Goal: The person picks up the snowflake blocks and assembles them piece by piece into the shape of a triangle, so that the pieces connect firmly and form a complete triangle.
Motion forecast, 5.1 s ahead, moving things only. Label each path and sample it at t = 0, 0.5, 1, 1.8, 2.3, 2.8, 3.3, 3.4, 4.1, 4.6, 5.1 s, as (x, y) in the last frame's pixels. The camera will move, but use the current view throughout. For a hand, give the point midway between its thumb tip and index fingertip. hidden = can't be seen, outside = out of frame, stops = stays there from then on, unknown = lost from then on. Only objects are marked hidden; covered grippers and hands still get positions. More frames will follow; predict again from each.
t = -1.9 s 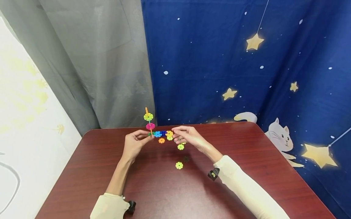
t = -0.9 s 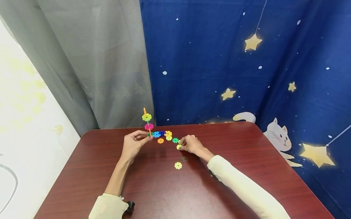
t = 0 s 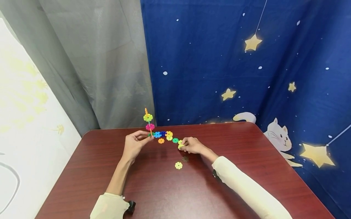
yellow-green snowflake block: (180, 147) (178, 138) (172, 138) (171, 138) (170, 139) (170, 139) (171, 138) (171, 138) (173, 131) stops
right hand: (178, 148) (173, 136) (167, 135) (164, 137) (163, 137) (164, 137) (165, 136) (165, 135) (170, 130) stops

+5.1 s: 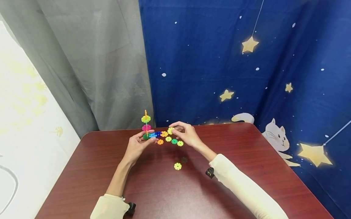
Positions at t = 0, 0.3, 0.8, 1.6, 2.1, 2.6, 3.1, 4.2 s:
yellow-green snowflake block: (171, 131) (170, 130) (170, 131) (168, 131) (167, 132) (165, 133) stops

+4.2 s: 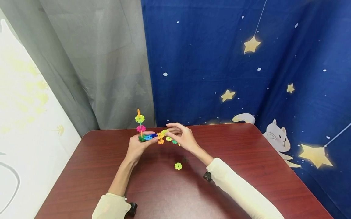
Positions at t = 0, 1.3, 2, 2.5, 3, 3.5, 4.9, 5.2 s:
yellow-green snowflake block: (178, 166) (178, 165) (177, 142) (172, 134) (170, 136) hidden hidden hidden
right hand: (163, 130) (174, 167) (173, 140) (165, 134) (164, 133) (163, 133) (158, 133) (159, 132)

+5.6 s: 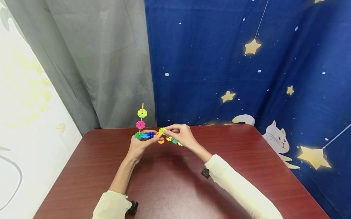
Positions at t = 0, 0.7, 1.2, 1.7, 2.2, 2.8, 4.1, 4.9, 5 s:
yellow-green snowflake block: hidden (168, 124) (164, 124) (164, 126) (164, 128) (166, 160) (158, 166) (168, 128) (168, 126)
right hand: (161, 131) (165, 123) (162, 121) (161, 124) (162, 125) (159, 125) (155, 168) (165, 126) (164, 123)

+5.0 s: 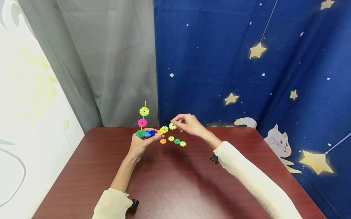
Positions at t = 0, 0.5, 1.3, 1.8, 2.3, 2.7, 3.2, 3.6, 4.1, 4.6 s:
yellow-green snowflake block: (172, 126) (168, 123) (167, 126) stops
right hand: (168, 124) (165, 121) (161, 123) stops

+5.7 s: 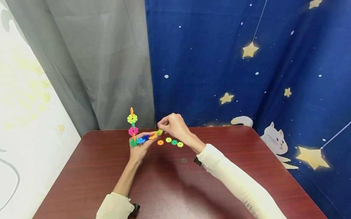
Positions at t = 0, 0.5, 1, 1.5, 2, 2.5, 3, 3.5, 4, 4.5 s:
multicolored snowflake block assembly: (140, 141) (141, 141) (138, 140) (138, 139) (144, 140) (145, 140) (145, 140) (145, 138) (144, 137) (147, 139)
yellow-green snowflake block: (160, 130) (160, 130) (158, 127) (158, 125) (163, 125) (165, 126) (165, 127) stops
right hand: (155, 126) (155, 125) (152, 122) (155, 130) (160, 132) (162, 133) (163, 134) stops

